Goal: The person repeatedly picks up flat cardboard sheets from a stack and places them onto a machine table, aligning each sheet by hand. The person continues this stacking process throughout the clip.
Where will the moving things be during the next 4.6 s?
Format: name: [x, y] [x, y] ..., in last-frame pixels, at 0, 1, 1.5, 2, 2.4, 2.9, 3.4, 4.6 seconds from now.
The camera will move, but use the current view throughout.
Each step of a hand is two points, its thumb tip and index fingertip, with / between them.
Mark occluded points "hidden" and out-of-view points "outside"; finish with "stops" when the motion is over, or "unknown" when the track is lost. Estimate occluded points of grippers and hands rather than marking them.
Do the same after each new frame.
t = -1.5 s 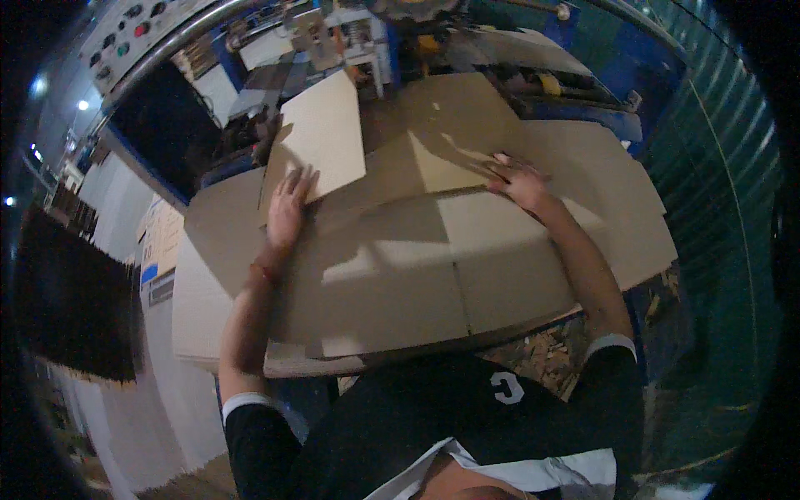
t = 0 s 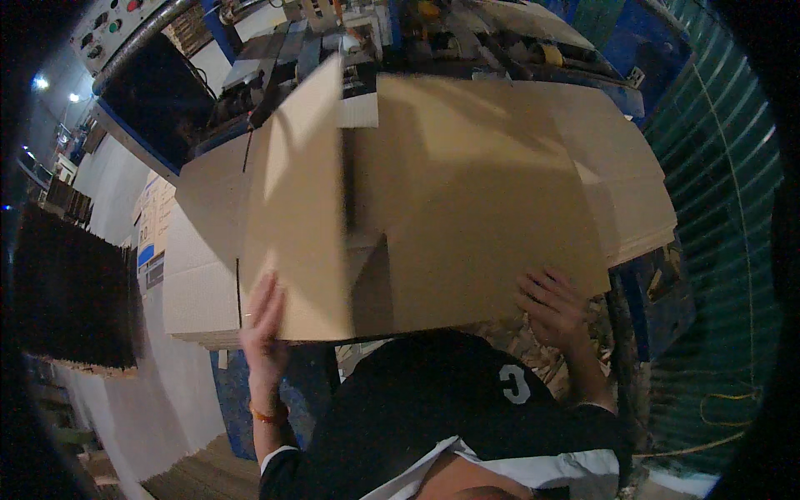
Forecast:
flat cardboard box blank: [412, 212] [386, 106] [311, 45] hidden hidden hidden hidden hidden
flat cardboard box blank: [619, 181] [619, 181] [381, 198] [363, 210] [363, 182] [384, 213] [394, 186] hidden
left hand: [273, 319]/[274, 295] [303, 159]/[294, 125] [186, 298]/[174, 310] [187, 288]/[159, 307] [132, 249]/[97, 274] [263, 312]/[256, 283] [312, 287]/[323, 251] [211, 317]/[196, 312]
right hand: [537, 306]/[528, 293] [483, 150]/[481, 116] [634, 205]/[648, 202] [661, 202]/[663, 196] [660, 201]/[665, 201] [561, 284]/[558, 268] [517, 265]/[505, 236] [643, 225]/[649, 227]

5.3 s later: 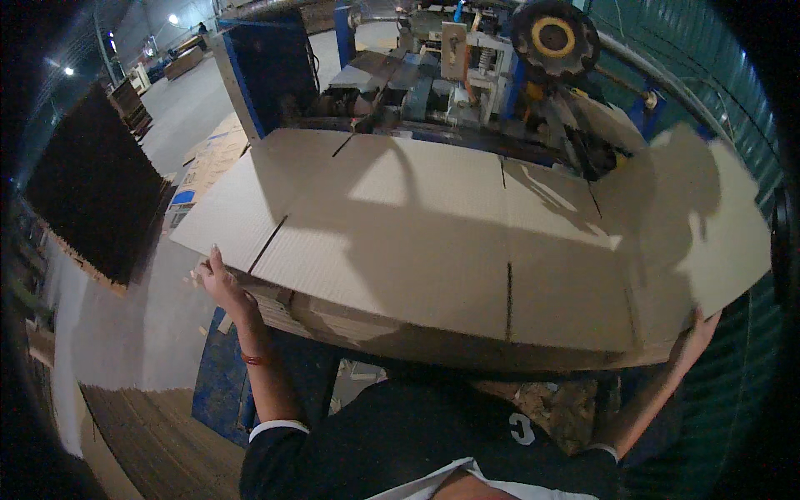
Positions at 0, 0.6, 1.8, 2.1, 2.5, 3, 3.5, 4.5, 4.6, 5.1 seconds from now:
flat cardboard box blank: [456, 237] [469, 255] [469, 162] [469, 162] [467, 148] [422, 74] hidden hidden hidden hidden
flat cardboard box blank: hidden [431, 266] [431, 266] [431, 266] [424, 249] [424, 244] [441, 231] [478, 218] [477, 213] [479, 144]
left hand: [223, 252]/[210, 250] [328, 312]/[344, 289] [302, 225]/[270, 201] [252, 285]/[219, 287] [249, 291]/[223, 285] [233, 275]/[202, 264] [204, 232]/[193, 228] [363, 269]/[391, 244] [366, 261]/[394, 235] [385, 172]/[389, 137]
right hand: [698, 303]/[711, 294] [545, 368]/[539, 344] [631, 289]/[653, 275] [639, 323]/[662, 315] [553, 239]/[567, 205] [649, 325]/[672, 318] [681, 319]/[687, 314] [568, 316]/[567, 289] [568, 308]/[567, 280] [564, 233]/[566, 210]

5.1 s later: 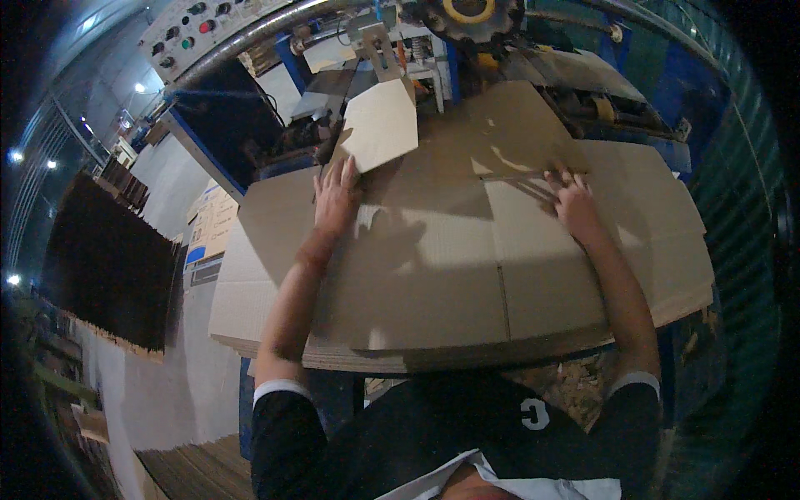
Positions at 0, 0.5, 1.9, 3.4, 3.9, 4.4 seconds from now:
flat cardboard box blank: [444, 135] [372, 81] hidden hidden hidden hidden
flat cardboard box blank: [456, 256] [447, 242] [454, 237] hidden hidden hidden
flat cardboard box blank: hidden hidden [647, 242] [455, 251] [439, 272] [453, 251]
left hand: [355, 192]/[347, 158] [245, 313]/[226, 326] [345, 314]/[354, 284] [205, 318]/[201, 315] [266, 333]/[259, 316] [354, 327]/[366, 299]
right hand: [554, 203]/[551, 178] [662, 291]/[678, 288] [568, 326]/[563, 306] [696, 271]/[701, 266] [608, 353]/[622, 335] [543, 341]/[536, 316]

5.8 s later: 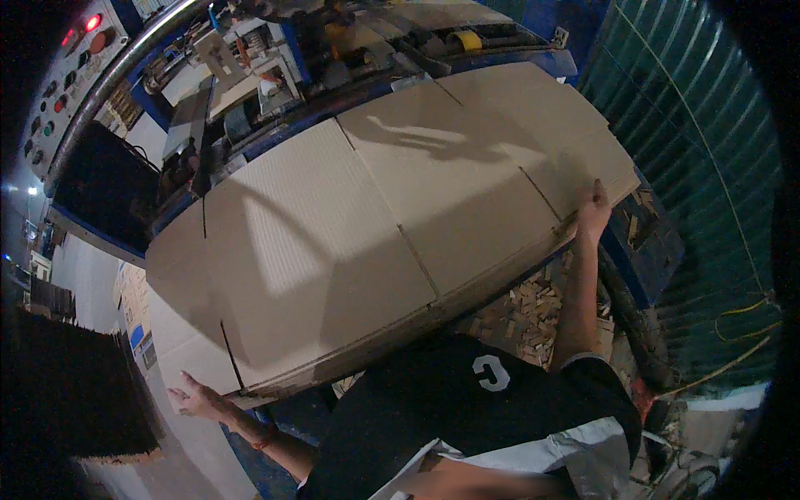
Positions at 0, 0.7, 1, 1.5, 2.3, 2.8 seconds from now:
flat cardboard box blank: [381, 225] [344, 260] [353, 240] [336, 171] [241, 99] hidden
flat cardboard box blank: hidden [562, 147] [562, 147] [562, 147] [361, 220] [342, 235]
left hand: [179, 374]/[169, 392] [223, 392]/[208, 380] [295, 358]/[300, 328] [263, 281]/[257, 243] [188, 374]/[169, 383] [173, 390]/[169, 392]
right hand: [586, 186]/[600, 182] [550, 273]/[547, 260] [517, 279]/[500, 269] [473, 200]/[457, 172] [574, 173]/[600, 162] [606, 159]/[617, 152]

